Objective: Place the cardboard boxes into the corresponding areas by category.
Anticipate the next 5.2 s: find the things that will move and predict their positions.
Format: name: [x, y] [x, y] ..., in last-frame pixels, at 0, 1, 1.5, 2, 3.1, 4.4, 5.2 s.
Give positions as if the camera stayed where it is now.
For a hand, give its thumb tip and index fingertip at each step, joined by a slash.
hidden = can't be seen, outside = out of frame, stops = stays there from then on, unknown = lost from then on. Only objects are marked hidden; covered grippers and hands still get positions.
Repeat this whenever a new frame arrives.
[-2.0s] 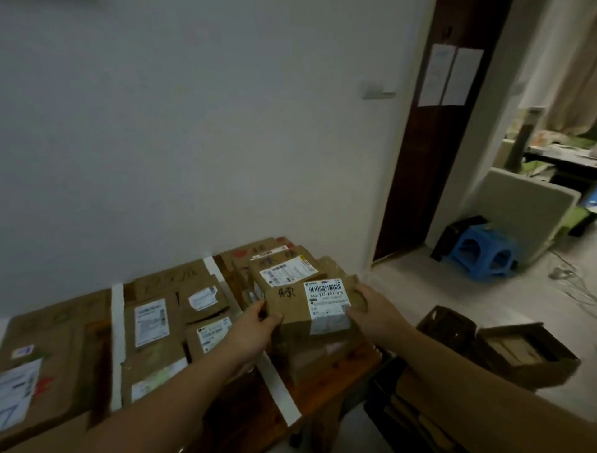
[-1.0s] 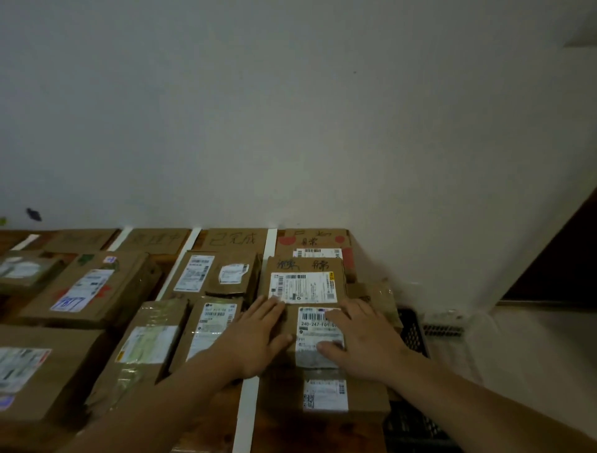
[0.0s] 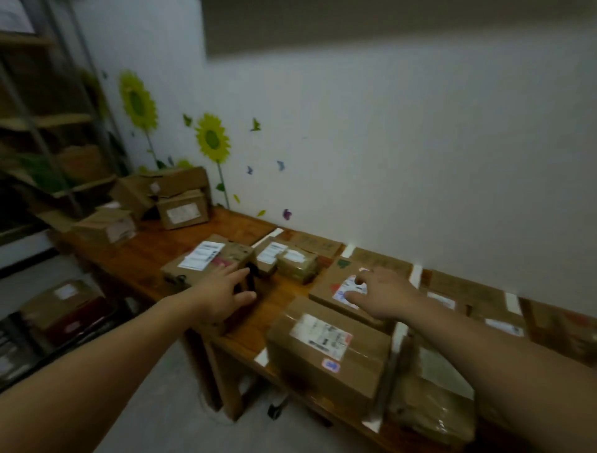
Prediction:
cardboard box with printed Chinese text and red-edged sticker: [105, 227] [105, 227] [105, 227] [108, 222] [99, 185] [107, 170] [155, 309]
left hand: [257, 290]/[249, 263] [70, 211]/[64, 203] [65, 210]/[63, 206] [97, 210]/[100, 215] [83, 172]/[93, 178] [91, 181]/[97, 164] [106, 303]/[159, 274]
right hand: [340, 290]/[351, 282] [123, 203]/[139, 201] [99, 213]/[112, 214] [107, 215]/[116, 213] [84, 183]/[93, 176] [83, 192]/[88, 173] [108, 332]/[129, 318]

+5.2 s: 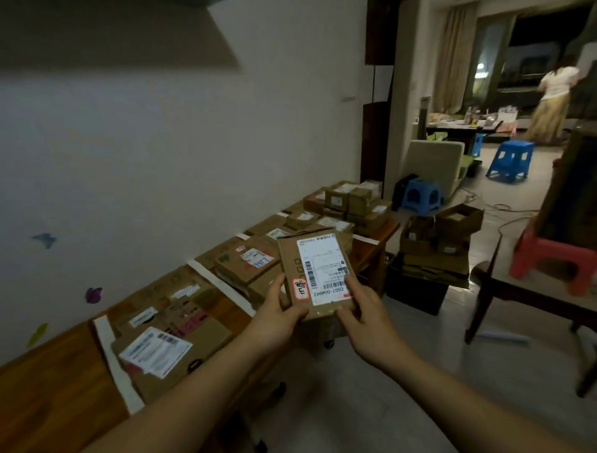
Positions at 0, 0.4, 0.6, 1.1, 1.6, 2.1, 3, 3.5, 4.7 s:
cardboard box with printed Chinese text and red-edged sticker: [315, 277] [337, 246] [339, 219] [331, 197] [334, 196] [336, 197] hidden hidden hidden
left hand: [312, 298]/[288, 266] [334, 247]/[321, 232] [335, 218]/[326, 207] [332, 194]/[325, 192] [339, 189]/[330, 186] [341, 194]/[329, 190] [221, 263]/[188, 261] outside outside
right hand: [334, 302]/[339, 265] [345, 264]/[356, 236] [346, 233]/[353, 211] [341, 202]/[342, 187] [345, 198]/[341, 188] [352, 187]/[341, 191] [245, 240]/[235, 242] [37, 365]/[23, 350] outside

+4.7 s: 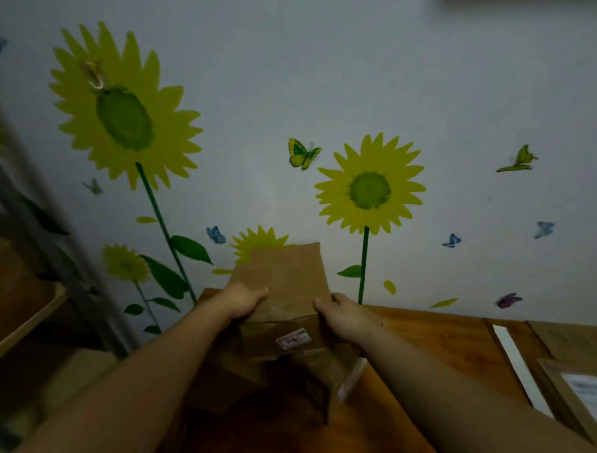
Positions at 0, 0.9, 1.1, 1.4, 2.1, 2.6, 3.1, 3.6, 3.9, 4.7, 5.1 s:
large taped cardboard box with yellow-cornered label: [282, 299] [491, 323] [586, 394] outside hidden hidden hidden hidden outside hidden hidden
left hand: [270, 288]/[252, 287] [406, 280]/[431, 302] [470, 320]/[489, 343] [534, 378]/[487, 314] outside unknown
right hand: [312, 294]/[325, 296] outside/[553, 311] outside outside unknown

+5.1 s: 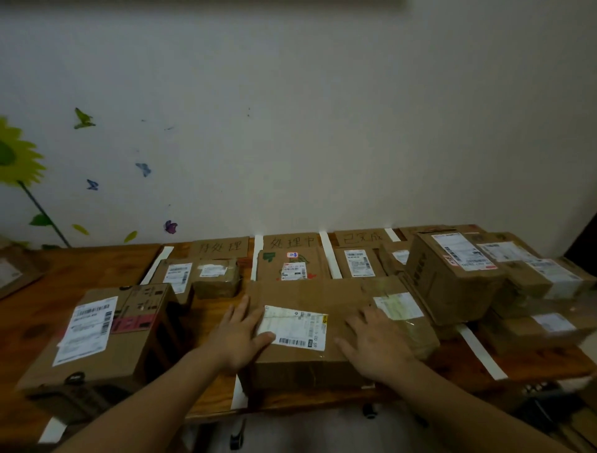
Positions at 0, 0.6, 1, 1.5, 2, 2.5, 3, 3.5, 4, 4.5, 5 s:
cardboard box with blue-cornered shipping label: [17, 270] [17, 270] [17, 270] [17, 270] [1, 280] outside outside outside outside [30, 228] [116, 225]
left hand: [276, 329]/[262, 297] [7, 311]/outside outside outside outside outside outside outside outside outside [47, 229]/[71, 209]
right hand: [334, 335]/[343, 312] [117, 297]/[150, 277] outside outside outside outside outside outside outside outside [65, 242]/[104, 218]

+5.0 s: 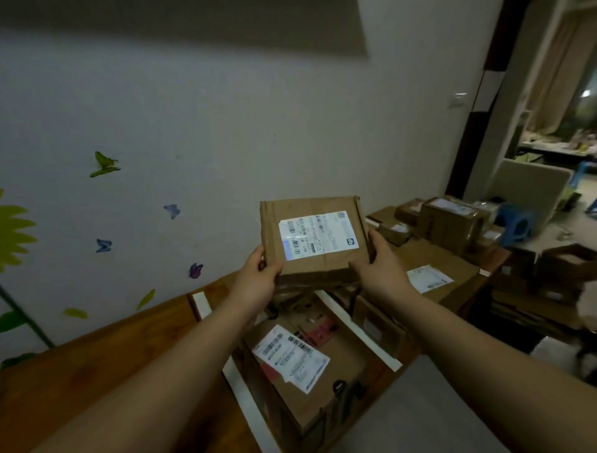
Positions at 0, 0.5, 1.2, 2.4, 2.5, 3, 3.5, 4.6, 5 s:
cardboard box with blue-cornered shipping label: [314, 239] [332, 215] [359, 239] [361, 253] stops
left hand: [281, 255]/[275, 236] [315, 215]/[306, 207] [355, 246]/[342, 242] [344, 251]/[324, 238] [328, 256]/[306, 241] [121, 424]/[51, 412] outside outside outside
right hand: [348, 247]/[360, 221] [357, 210]/[363, 195] [383, 233]/[371, 223] [368, 239]/[359, 232] [359, 239]/[348, 234] [221, 332]/[209, 312] outside outside outside

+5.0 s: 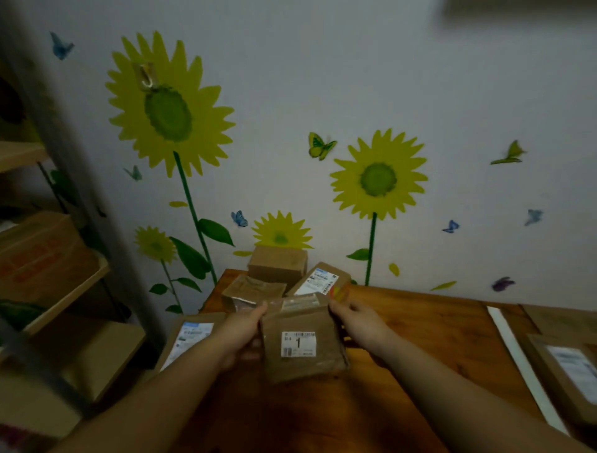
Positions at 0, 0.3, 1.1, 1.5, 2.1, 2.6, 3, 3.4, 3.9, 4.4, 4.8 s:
cardboard box with small red-and-blue sticker: [301, 338] [373, 360] outside outside outside outside outside outside outside hidden hidden
left hand: [267, 302]/[275, 321] [341, 375]/[330, 349] outside/[581, 370] outside outside outside outside outside [494, 380]/[451, 347] [260, 407]/[227, 379] [194, 366]/[185, 352]
right hand: [327, 298]/[329, 307] [405, 348]/[402, 338] outside outside outside outside outside outside [555, 370]/[533, 351] [356, 379]/[354, 360] [251, 344]/[252, 342]

